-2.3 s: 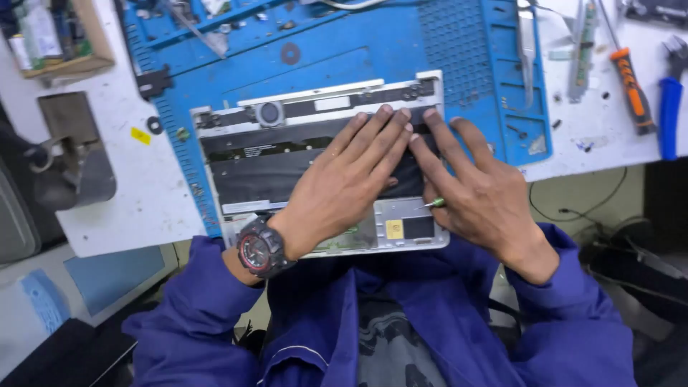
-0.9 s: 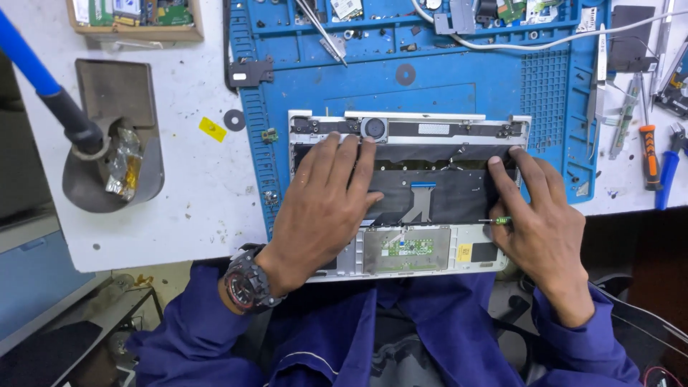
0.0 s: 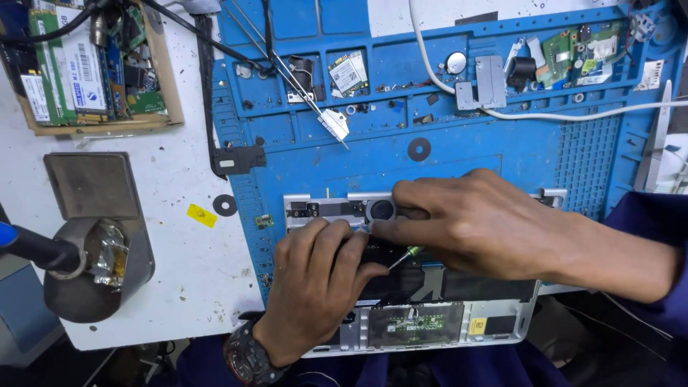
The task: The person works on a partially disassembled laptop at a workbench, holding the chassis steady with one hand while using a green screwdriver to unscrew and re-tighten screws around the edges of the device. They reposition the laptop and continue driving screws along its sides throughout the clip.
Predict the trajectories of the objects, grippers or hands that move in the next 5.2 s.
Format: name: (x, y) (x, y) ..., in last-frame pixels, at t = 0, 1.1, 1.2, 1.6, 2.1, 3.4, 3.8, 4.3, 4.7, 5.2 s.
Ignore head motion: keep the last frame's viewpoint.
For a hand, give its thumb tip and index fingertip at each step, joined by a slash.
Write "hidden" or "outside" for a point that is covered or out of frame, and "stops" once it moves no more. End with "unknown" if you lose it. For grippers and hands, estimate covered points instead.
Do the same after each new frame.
green precision screwdriver: (412, 253) (398, 232) (419, 244) (514, 303) (519, 300) (541, 350) (493, 365) (573, 295) (597, 353) (593, 380)
open silver laptop chassis: (417, 274) (415, 275) (417, 282) (421, 279) (427, 281) (413, 269) (422, 290) (434, 276) stops
left hand: (387, 268)/(361, 236) (388, 268)/(360, 235) (393, 270)/(361, 234) (382, 280)/(370, 243) (326, 294)/(312, 266) (274, 334)/(276, 307) (312, 377)/(330, 377) (254, 310)/(266, 305) (256, 296)/(272, 284) (247, 321)/(275, 302)
right hand: (419, 223)/(378, 223) (403, 213)/(378, 212) (428, 218)/(395, 214) (519, 292)/(491, 257) (506, 284)/(507, 264) (524, 332)/(522, 321) (512, 348)/(486, 343) (557, 303)/(537, 260) (567, 329)/(562, 308) (555, 353)/(560, 336)

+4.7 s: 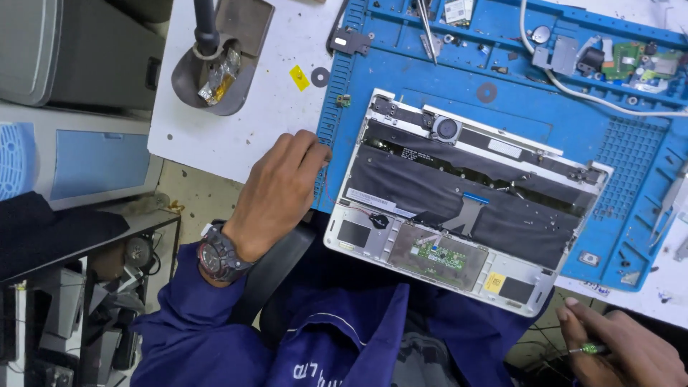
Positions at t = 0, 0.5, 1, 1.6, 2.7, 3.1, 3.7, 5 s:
green precision screwdriver: (589, 348) (580, 359) (579, 302) (573, 356) (567, 370) (570, 377) (558, 372) (555, 359)
left hand: (308, 159)/(325, 154) (295, 166)/(325, 159) (391, 242)/(401, 244) (501, 297)/(511, 297) (511, 306)/(504, 291) (516, 312)/(505, 296) (509, 315)/(498, 297) (503, 314)/(488, 295)
right hand: (565, 320)/(565, 298) (548, 326)/(557, 311) (554, 303)/(578, 290) (554, 356)/(561, 342) (560, 386)/(549, 350) outside/(558, 361) outside/(548, 360) (538, 364)/(548, 349)

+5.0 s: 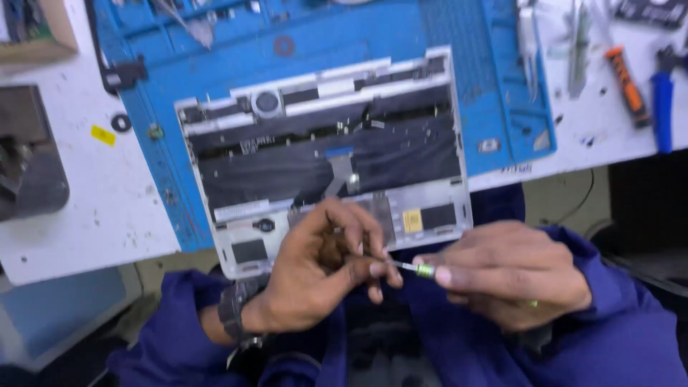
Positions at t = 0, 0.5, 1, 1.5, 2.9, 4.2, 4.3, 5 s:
green precision screwdriver: (451, 278) (455, 272) (439, 266) (436, 267) (559, 213) (487, 157) (486, 159) (479, 161)
left hand: (381, 260)/(357, 249) (382, 251)/(356, 240) (378, 249)/(356, 237) (379, 251)/(357, 240) (393, 212)/(412, 174) (422, 189)/(419, 154) stops
right hand: (441, 293)/(438, 273) (444, 281)/(442, 261) (441, 278)/(431, 258) (437, 279)/(431, 259) (530, 222)/(551, 205) (476, 164)/(510, 141) (476, 163)/(508, 142) (463, 190)/(497, 144)

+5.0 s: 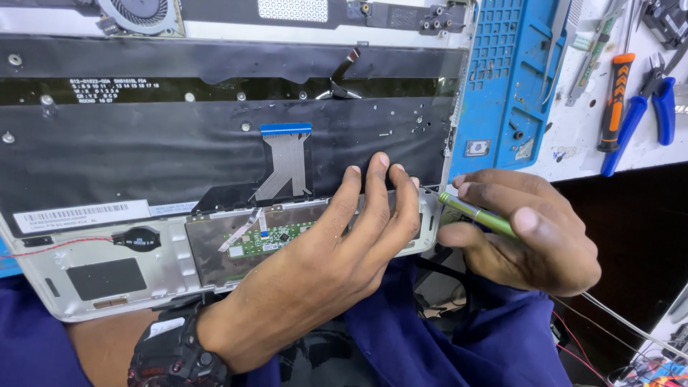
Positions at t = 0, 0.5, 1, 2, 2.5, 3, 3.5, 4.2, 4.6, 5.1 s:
green precision screwdriver: (483, 217) (480, 208) (479, 226) (467, 227) (440, 234) (420, 238) outside outside outside (307, 261)
open silver laptop chassis: (239, 145) (239, 142) (244, 143) (244, 151) (239, 173) stops
left hand: (390, 230)/(387, 171) (388, 229)/(383, 171) (388, 227)/(382, 173) (388, 242)/(395, 186) (129, 328)/(164, 294) outside outside outside outside outside
right hand: (443, 237)/(531, 216) (493, 237)/(522, 205) (452, 221)/(563, 255) (486, 260)/(488, 222) (478, 196)/(448, 169) (436, 274)/(431, 249) outside outside outside (343, 274)/(325, 277)

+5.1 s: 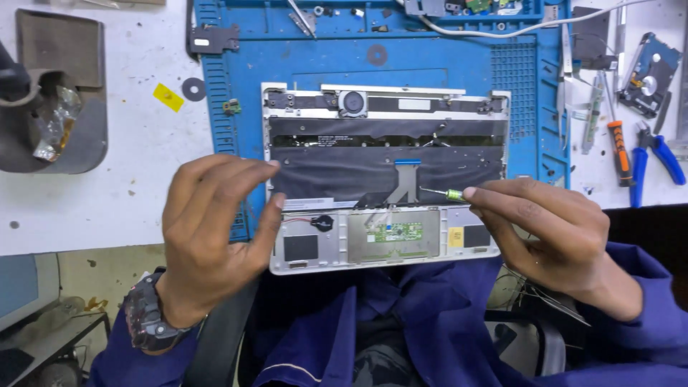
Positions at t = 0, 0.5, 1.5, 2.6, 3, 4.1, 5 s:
green precision screwdriver: (456, 195) (492, 180) (480, 175) (472, 177) (471, 177) (488, 174) (607, 175)
left hand: (281, 191)/(273, 170) (468, 199)/(486, 149) (450, 166)/(445, 157) (450, 171)/(448, 164) (450, 173)/(447, 165) (449, 168)/(449, 151) (458, 266)/(476, 223)
right hand: (475, 203)/(469, 197) (501, 188)/(504, 186) (476, 186)/(481, 175) (487, 189)/(487, 175) (488, 189)/(485, 175) (504, 185)/(505, 173) (589, 176)/(594, 168)

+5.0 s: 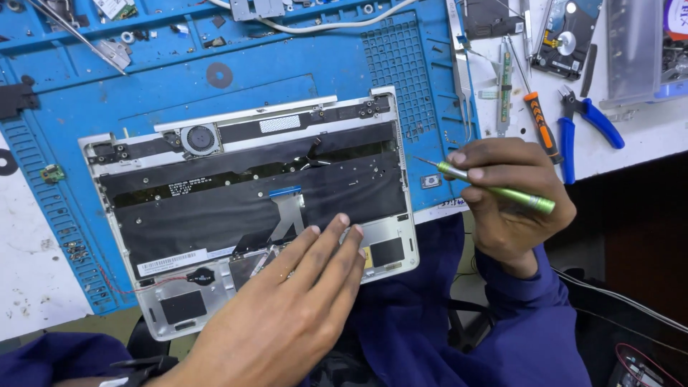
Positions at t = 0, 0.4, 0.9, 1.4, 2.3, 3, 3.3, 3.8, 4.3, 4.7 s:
green precision screwdriver: (489, 185) (487, 160) (461, 151) (451, 142) (429, 153) (417, 147) (415, 143) (429, 160) (434, 153) (434, 219)
open silver laptop chassis: (258, 213) (257, 208) (256, 190) (255, 176) (254, 181) (250, 196) (250, 193) (258, 210) (270, 217) (261, 209)
left hand: (345, 308)/(365, 252) (372, 193)/(400, 154) (364, 192)/(399, 147) (374, 182)/(400, 135) (377, 178)/(398, 136) (360, 193)/(388, 156) (365, 189)/(395, 143) (362, 196)/(403, 155) (337, 311)/(362, 273) (342, 302)/(358, 282)
right hand: (469, 189)/(476, 177) (462, 166)/(542, 131) (445, 163)/(489, 136) (443, 155)/(481, 128) (409, 170)/(449, 143) (440, 140)/(433, 142) (434, 152)/(427, 138) (414, 162)/(435, 151) (415, 151)/(425, 134) (407, 238)/(407, 197)

